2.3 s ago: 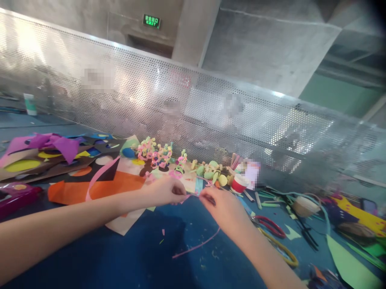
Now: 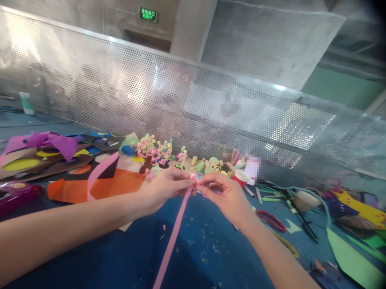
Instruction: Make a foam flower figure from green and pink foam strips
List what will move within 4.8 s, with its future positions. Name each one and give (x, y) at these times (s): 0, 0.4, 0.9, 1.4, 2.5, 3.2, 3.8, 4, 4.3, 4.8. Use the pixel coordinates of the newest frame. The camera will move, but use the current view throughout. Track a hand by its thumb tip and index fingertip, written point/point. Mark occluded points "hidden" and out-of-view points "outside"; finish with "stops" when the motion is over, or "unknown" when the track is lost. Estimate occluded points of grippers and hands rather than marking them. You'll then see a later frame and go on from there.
long pink foam strip: (177, 229) (172, 230) (158, 227) (153, 221) (149, 213) (151, 233) (151, 237) stops
left hand: (197, 182)/(198, 184) (199, 187)/(202, 189) (198, 191)/(199, 191) (194, 190)/(198, 192) (198, 196)/(198, 196) (197, 212)/(192, 221) (198, 214)/(191, 221) (198, 213)/(194, 219) stops
right hand: (201, 187)/(199, 185) (202, 184)/(202, 186) (200, 185)/(198, 182) (201, 188)/(200, 190) (203, 190)/(202, 196) (198, 206)/(196, 212) (198, 208)/(197, 215) stops

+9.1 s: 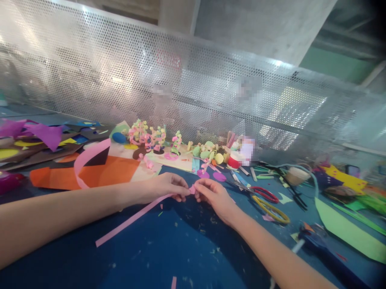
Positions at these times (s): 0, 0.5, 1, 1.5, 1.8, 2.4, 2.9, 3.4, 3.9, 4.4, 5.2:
left hand: (192, 194)/(191, 194) (187, 195)/(192, 194) (192, 191)/(190, 198) (190, 190)/(191, 197) (190, 189)/(191, 194) (192, 190)/(191, 194) (192, 190)/(192, 194) (191, 186)/(192, 188) (191, 185)/(192, 187) (190, 184)/(191, 186) (190, 185)/(192, 189)

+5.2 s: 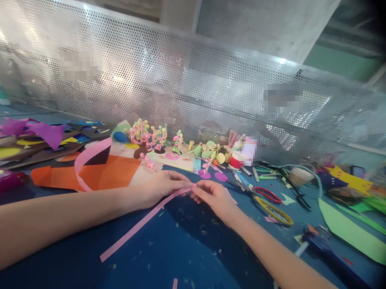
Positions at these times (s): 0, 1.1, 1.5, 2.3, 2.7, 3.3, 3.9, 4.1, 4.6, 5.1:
long pink foam strip: (147, 218) (147, 216) (148, 217) (146, 217) (146, 216) (146, 215) (146, 216) (146, 217) (166, 232) (182, 229)
left hand: (191, 185)/(194, 189) (194, 192)/(195, 191) (194, 191)/(193, 195) (192, 188)/(191, 196) (194, 188)/(194, 188) (192, 185)/(194, 187) (194, 188)/(194, 189) (194, 185)/(193, 190) (196, 180)/(197, 180) (193, 179)/(196, 182)
right hand: (192, 187)/(191, 191) (194, 188)/(192, 182) (196, 185)/(193, 186) (195, 186)/(192, 186) (195, 187)/(194, 184) (195, 189)/(192, 185) (195, 186)/(194, 189) (197, 183)/(194, 188) (199, 188)/(196, 186) (200, 181)/(200, 181)

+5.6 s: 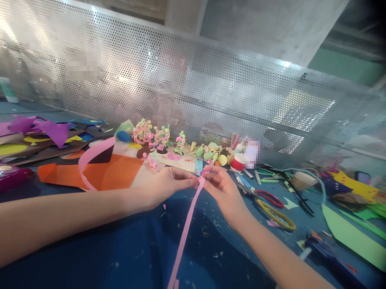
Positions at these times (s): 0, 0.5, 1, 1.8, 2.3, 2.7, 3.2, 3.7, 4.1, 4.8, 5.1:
long pink foam strip: (185, 231) (202, 230) (196, 230) (227, 210) (196, 220) (190, 216) (196, 210) (201, 215) (200, 211) (188, 198) (191, 169)
left hand: (198, 182)/(200, 184) (198, 186)/(197, 189) (196, 186)/(196, 190) (196, 185)/(196, 190) (194, 186)/(195, 189) (193, 189)/(196, 192) (194, 188)/(196, 192) (194, 187)/(195, 190) (194, 186)/(194, 187) (193, 185)/(193, 187) (195, 186)/(195, 190)
right hand: (202, 179)/(203, 174) (199, 183)/(198, 185) (198, 182)/(195, 185) (202, 180)/(196, 186) (198, 187)/(196, 183) (198, 189)/(195, 185) (198, 188)/(196, 185) (199, 189)/(195, 185) (198, 187)/(195, 184) (197, 187)/(195, 187) (198, 187)/(199, 182)

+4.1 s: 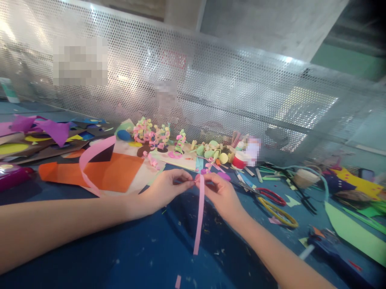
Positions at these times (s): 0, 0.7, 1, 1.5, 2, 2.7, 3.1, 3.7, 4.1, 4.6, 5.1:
long pink foam strip: (201, 209) (188, 195) (192, 167) (195, 182) (194, 184) (194, 185) stops
left hand: (195, 183)/(195, 184) (193, 182)/(194, 184) (195, 183)/(195, 187) (193, 181)/(194, 189) (193, 182)/(194, 191) (196, 184)/(192, 193) (195, 183)/(193, 191) stops

